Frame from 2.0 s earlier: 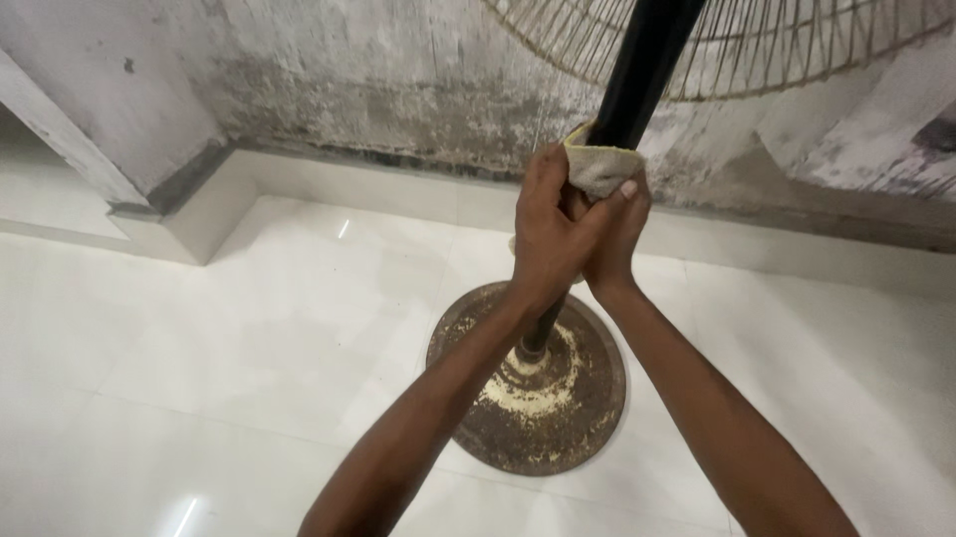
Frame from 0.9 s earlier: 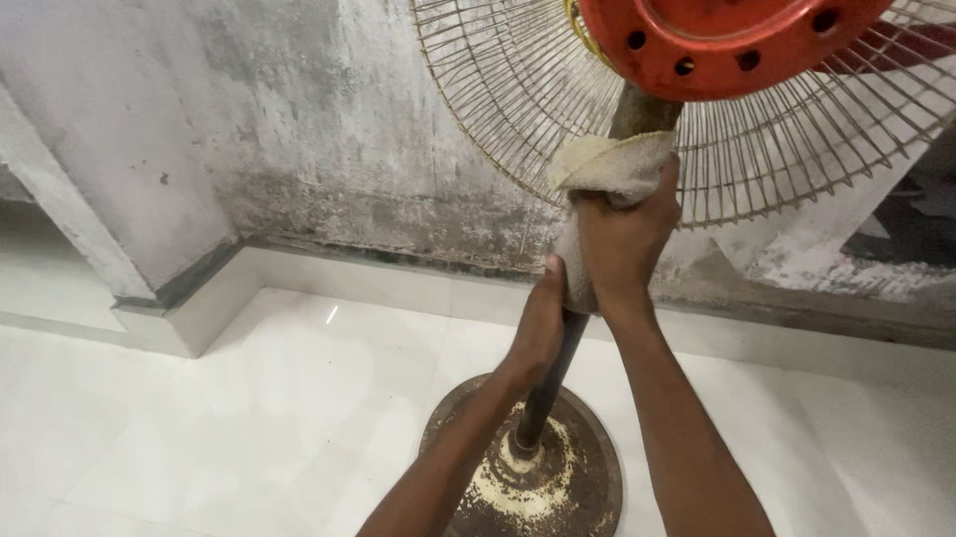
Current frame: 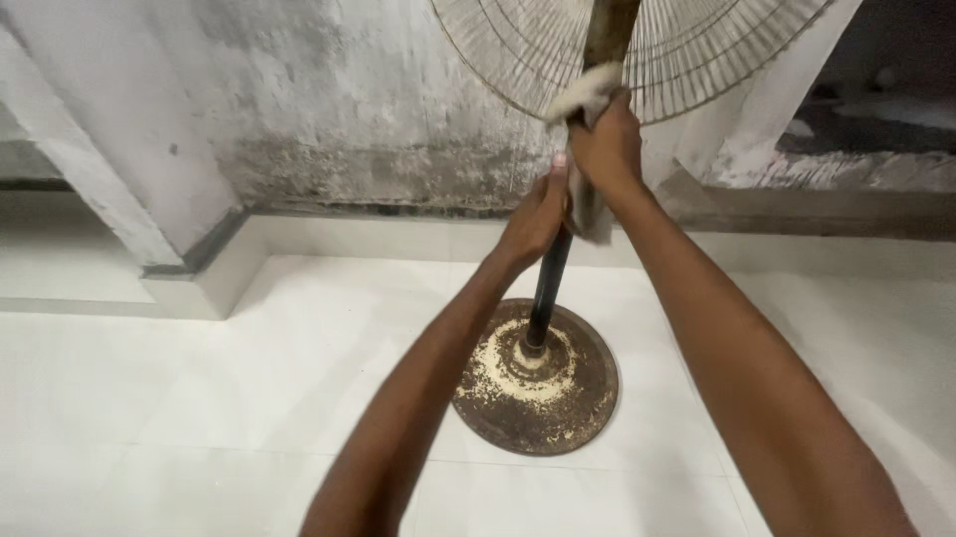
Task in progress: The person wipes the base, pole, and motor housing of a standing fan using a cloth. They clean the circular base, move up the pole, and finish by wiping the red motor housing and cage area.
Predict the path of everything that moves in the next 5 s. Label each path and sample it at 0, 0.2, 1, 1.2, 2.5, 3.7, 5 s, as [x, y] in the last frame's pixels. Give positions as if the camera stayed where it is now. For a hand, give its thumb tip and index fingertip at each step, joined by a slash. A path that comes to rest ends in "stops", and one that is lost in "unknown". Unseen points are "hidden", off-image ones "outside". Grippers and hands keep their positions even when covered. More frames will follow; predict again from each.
grey cloth with yellow edging: [587, 119] [627, 157] outside outside outside outside outside
standing fan with red motor housing: [615, 22] [615, 22] [615, 22] outside outside outside outside
left hand: [557, 160]/[568, 178] [550, 97]/[552, 104] outside outside outside outside outside
right hand: [576, 117]/[606, 93] [657, 108]/[656, 96] outside outside outside outside outside

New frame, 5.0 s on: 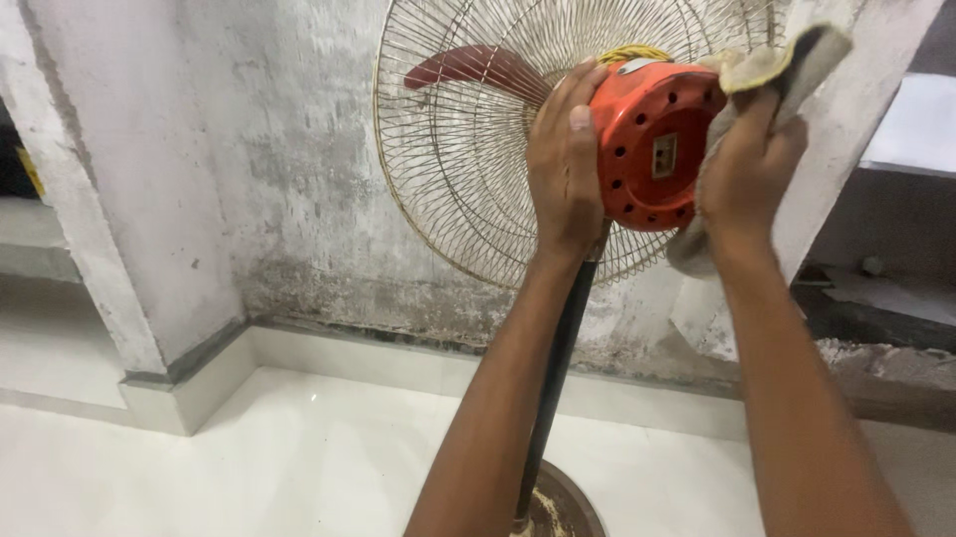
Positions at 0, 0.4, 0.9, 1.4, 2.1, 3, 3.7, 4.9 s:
grey cloth with yellow edging: [754, 90] [754, 137] [660, 89] [745, 177] [710, 208] [633, 216] [656, 202] [621, 197]
standing fan with red motor housing: [645, 149] [654, 156] [631, 185] [626, 182] [647, 182] [662, 168] [653, 144] [680, 165]
left hand: [580, 116]/[600, 79] [582, 119]/[608, 78] [577, 123]/[605, 98] [567, 110]/[564, 81] [705, 155]/[710, 84] [694, 51]/[676, 89] [688, 43]/[664, 84] [603, 45]/[630, 72]
right hand: [757, 89]/[719, 125] [760, 132]/[718, 180] [650, 98]/[664, 130] [584, 160]/[615, 103] [556, 307]/[556, 240] [720, 130]/[720, 86] [841, 114]/[749, 127] [817, 137]/[721, 98]

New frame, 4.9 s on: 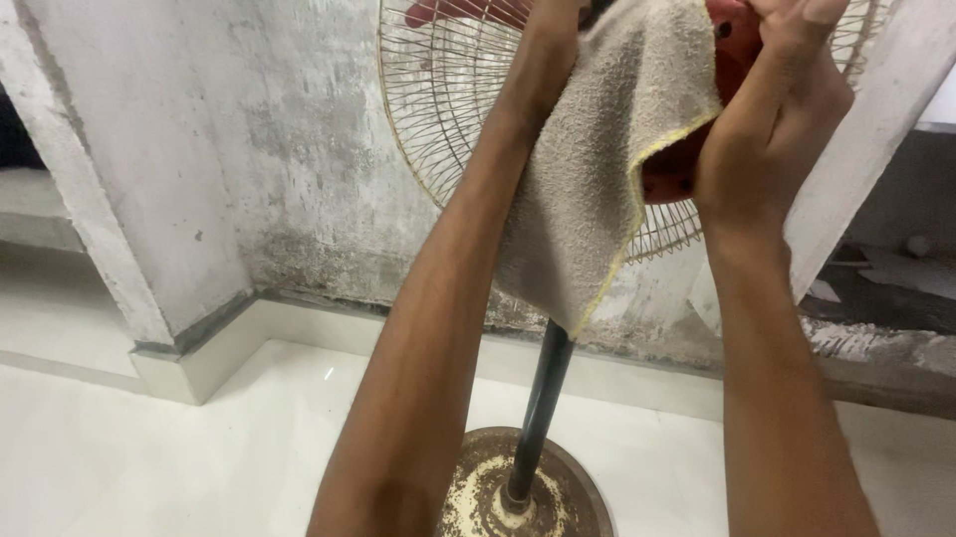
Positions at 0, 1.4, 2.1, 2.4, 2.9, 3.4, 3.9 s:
grey cloth with yellow edging: [612, 157] [601, 274] [623, 227] [640, 156] [652, 138] [677, 143] [680, 152]
standing fan with red motor housing: [657, 112] [665, 119] [655, 120] [639, 106] [622, 99] [584, 137] [583, 132]
left hand: outside/[624, 11] [685, 84]/[664, 10] outside outside outside [690, 48]/[689, 23] [683, 20]/[669, 6]
right hand: [815, 67]/[710, 28] [746, 31]/[725, 11] [786, 46]/[722, 101] [773, 30]/[729, 96] [790, 31]/[750, 67] [771, 30]/[767, 31] [779, 97]/[800, 50]

